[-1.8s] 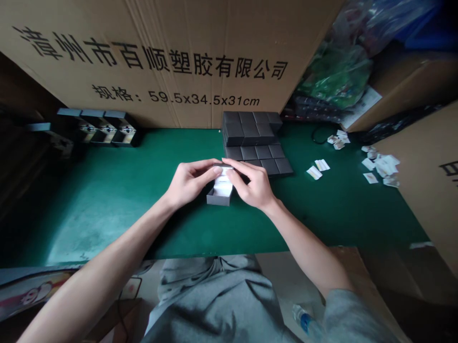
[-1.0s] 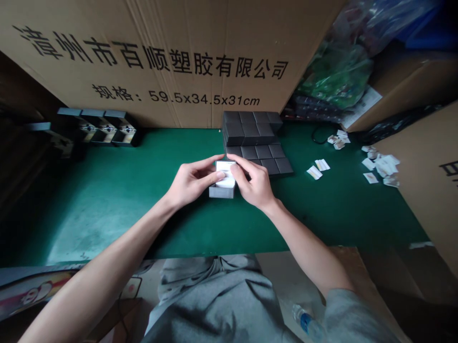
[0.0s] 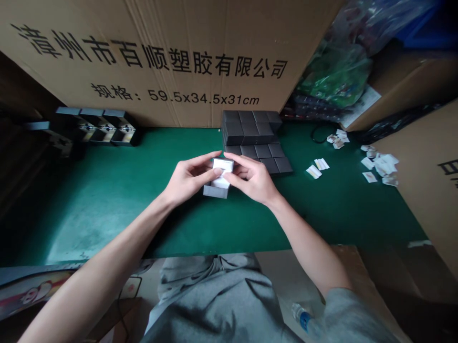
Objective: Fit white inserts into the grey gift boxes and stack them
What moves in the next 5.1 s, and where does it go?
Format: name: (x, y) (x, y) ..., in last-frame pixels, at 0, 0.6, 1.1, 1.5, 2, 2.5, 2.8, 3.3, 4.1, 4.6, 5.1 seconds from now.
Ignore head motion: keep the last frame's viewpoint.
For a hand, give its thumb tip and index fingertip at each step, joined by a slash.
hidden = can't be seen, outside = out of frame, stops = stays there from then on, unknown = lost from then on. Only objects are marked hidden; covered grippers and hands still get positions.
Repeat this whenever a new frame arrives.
grey hinged gift box with white lining: (219, 179) (220, 179) (218, 183) (218, 182) (219, 179) (219, 178) (221, 182) (220, 182) (217, 180) (218, 184) (220, 188)
left hand: (224, 172)/(222, 153) (224, 173)/(222, 155) (221, 166)/(220, 160) (221, 166)/(221, 158) (220, 162)/(220, 150) (225, 173)/(223, 163) (229, 178)/(220, 169) (229, 179)/(220, 169) (226, 170)/(219, 169) (228, 175)/(219, 171) (229, 182)/(219, 170)
right hand: (224, 175)/(221, 155) (225, 173)/(222, 157) (227, 169)/(221, 160) (230, 167)/(221, 162) (231, 164)/(223, 157) (231, 165)/(226, 156) (230, 166)/(224, 159) (230, 166)/(224, 159) (229, 166)/(224, 161) (228, 168)/(222, 163) (226, 169)/(219, 166)

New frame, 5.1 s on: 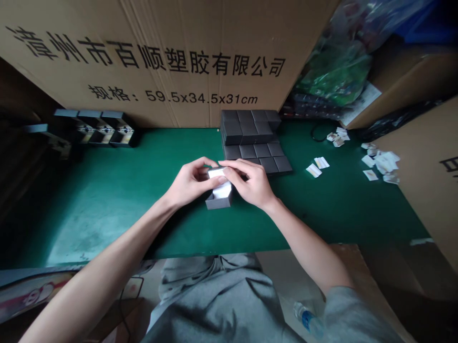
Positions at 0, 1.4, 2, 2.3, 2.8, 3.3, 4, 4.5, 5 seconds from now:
grey hinged gift box with white lining: (219, 189) (214, 178) (214, 174) (212, 175) (212, 173) (212, 173) (211, 174) (205, 162) (206, 160)
white square insert: (370, 174) (370, 174) (370, 174) (370, 174) (370, 174) (359, 170) (346, 165) (247, 139) (236, 151)
left hand: (228, 182)/(218, 171) (222, 168)/(217, 160) (218, 163)/(209, 160) (218, 163)/(209, 160) (218, 161)/(209, 159) (218, 159)/(209, 158) (218, 161)/(209, 159) (204, 152)/(192, 152) (201, 155)/(187, 156)
right hand: (225, 170)/(217, 166) (229, 164)/(223, 156) (235, 159)/(230, 151) (259, 145)/(256, 135) (352, 170)/(367, 161) (349, 170)/(364, 166) (353, 161)/(348, 156) (252, 142)/(260, 116) (241, 154)/(244, 145)

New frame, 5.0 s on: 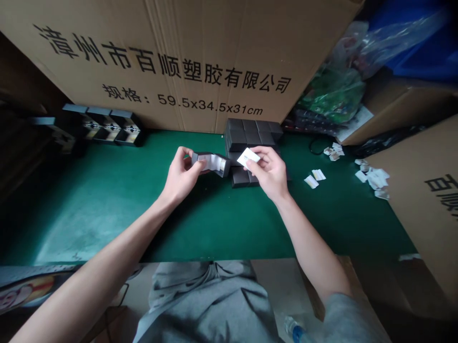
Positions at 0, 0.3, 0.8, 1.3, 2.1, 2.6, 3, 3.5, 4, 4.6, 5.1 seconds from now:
grey hinged gift box with white lining: (211, 164) (214, 158) (217, 165) (220, 168) (220, 169) (220, 169) (220, 170) (220, 171) (221, 171) (226, 174) (227, 173)
white square insert: (248, 158) (253, 159) (232, 161) (229, 164) (229, 164) (228, 165) (231, 165) (231, 165) (234, 166) (239, 170) (240, 170)
left hand: (207, 159)/(193, 159) (218, 167)/(197, 163) (227, 183)/(215, 151) (230, 189)/(217, 158) (231, 189)/(219, 159) (231, 186)/(219, 159) (230, 188)/(219, 160) (230, 186)/(220, 161) (230, 185)/(221, 162) (231, 191)/(227, 164) (232, 189)/(228, 161)
right hand: (246, 161)/(249, 153) (251, 157)/(255, 156) (237, 170)/(235, 165) (233, 170)/(231, 169) (234, 170)/(230, 170) (234, 169)/(230, 170) (235, 169)/(232, 172) (236, 169)/(233, 170) (238, 168)/(236, 167) (236, 169)/(234, 155) (235, 170)/(233, 155)

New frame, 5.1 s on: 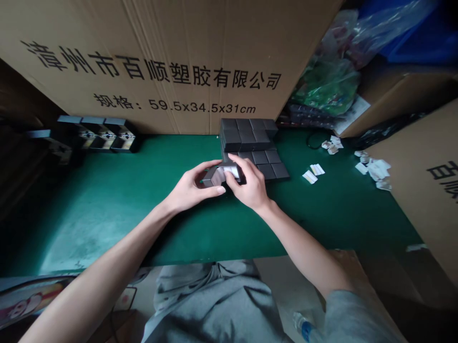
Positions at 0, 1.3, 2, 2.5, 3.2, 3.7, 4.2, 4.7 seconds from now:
grey hinged gift box with white lining: (222, 174) (225, 170) (227, 169) (228, 172) (233, 178) (232, 178) (234, 179) (237, 181)
white square insert: (231, 171) (234, 173) (236, 172) hidden hidden (244, 167) hidden hidden
left hand: (227, 190)/(223, 162) (223, 185)/(216, 163) (223, 183)/(216, 162) (227, 192)/(222, 166) (227, 200)/(222, 178) (227, 196)/(220, 179) (228, 202)/(220, 183) (229, 199)/(223, 186)
right hand: (230, 171)/(227, 156) (228, 171)/(225, 159) (228, 169)/(228, 161) (234, 167)/(231, 162) (237, 167)/(239, 151) (235, 167)/(235, 157) (236, 166)/(236, 163) (237, 167)/(238, 167)

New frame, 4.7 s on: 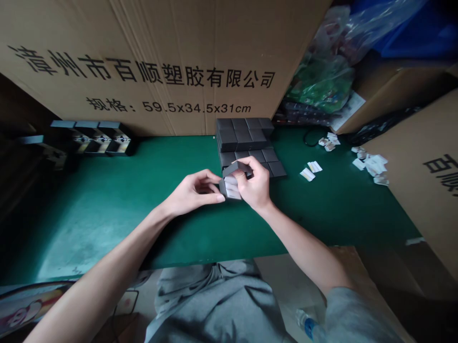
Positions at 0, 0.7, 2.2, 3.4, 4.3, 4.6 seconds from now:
grey hinged gift box with white lining: (233, 181) (231, 178) (214, 179) (214, 196) (213, 191) (213, 190)
white square insert: hidden hidden (229, 176) (228, 195) (225, 191) (224, 190)
left hand: (226, 200)/(220, 186) (224, 195)/(220, 179) (185, 165)/(221, 193) (193, 179)/(215, 215) (205, 184)/(210, 203) (204, 184)/(209, 203)
right hand: (233, 167)/(234, 168) (231, 164)/(234, 160) (233, 169)/(215, 175) (232, 187)/(224, 215) (221, 191)/(220, 198) (220, 190)/(221, 198)

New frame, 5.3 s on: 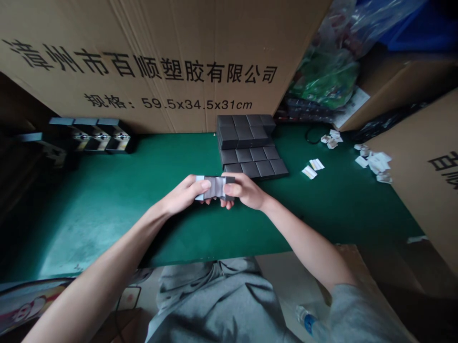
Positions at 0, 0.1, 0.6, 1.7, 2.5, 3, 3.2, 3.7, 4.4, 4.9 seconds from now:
grey hinged gift box with white lining: (215, 188) (215, 189) (216, 192) (215, 194) (216, 194) (221, 184) (223, 184) (237, 153) (283, 138) (278, 140)
left hand: (212, 184)/(209, 201) (216, 186)/(212, 202) (219, 190)/(219, 205) (219, 190)/(221, 204) (219, 194)/(222, 206) (219, 191)/(212, 197) (223, 186)/(212, 197) (217, 172)/(217, 183) (219, 179)/(215, 191) (219, 180)/(214, 192)
right hand: (217, 189)/(221, 194) (215, 192)/(221, 194) (214, 196)/(220, 196) (211, 200)/(220, 196) (212, 199)/(221, 195) (216, 185)/(218, 186) (218, 182)/(218, 183) (240, 158)/(242, 144) (278, 141)/(292, 129) (274, 145)/(281, 132)

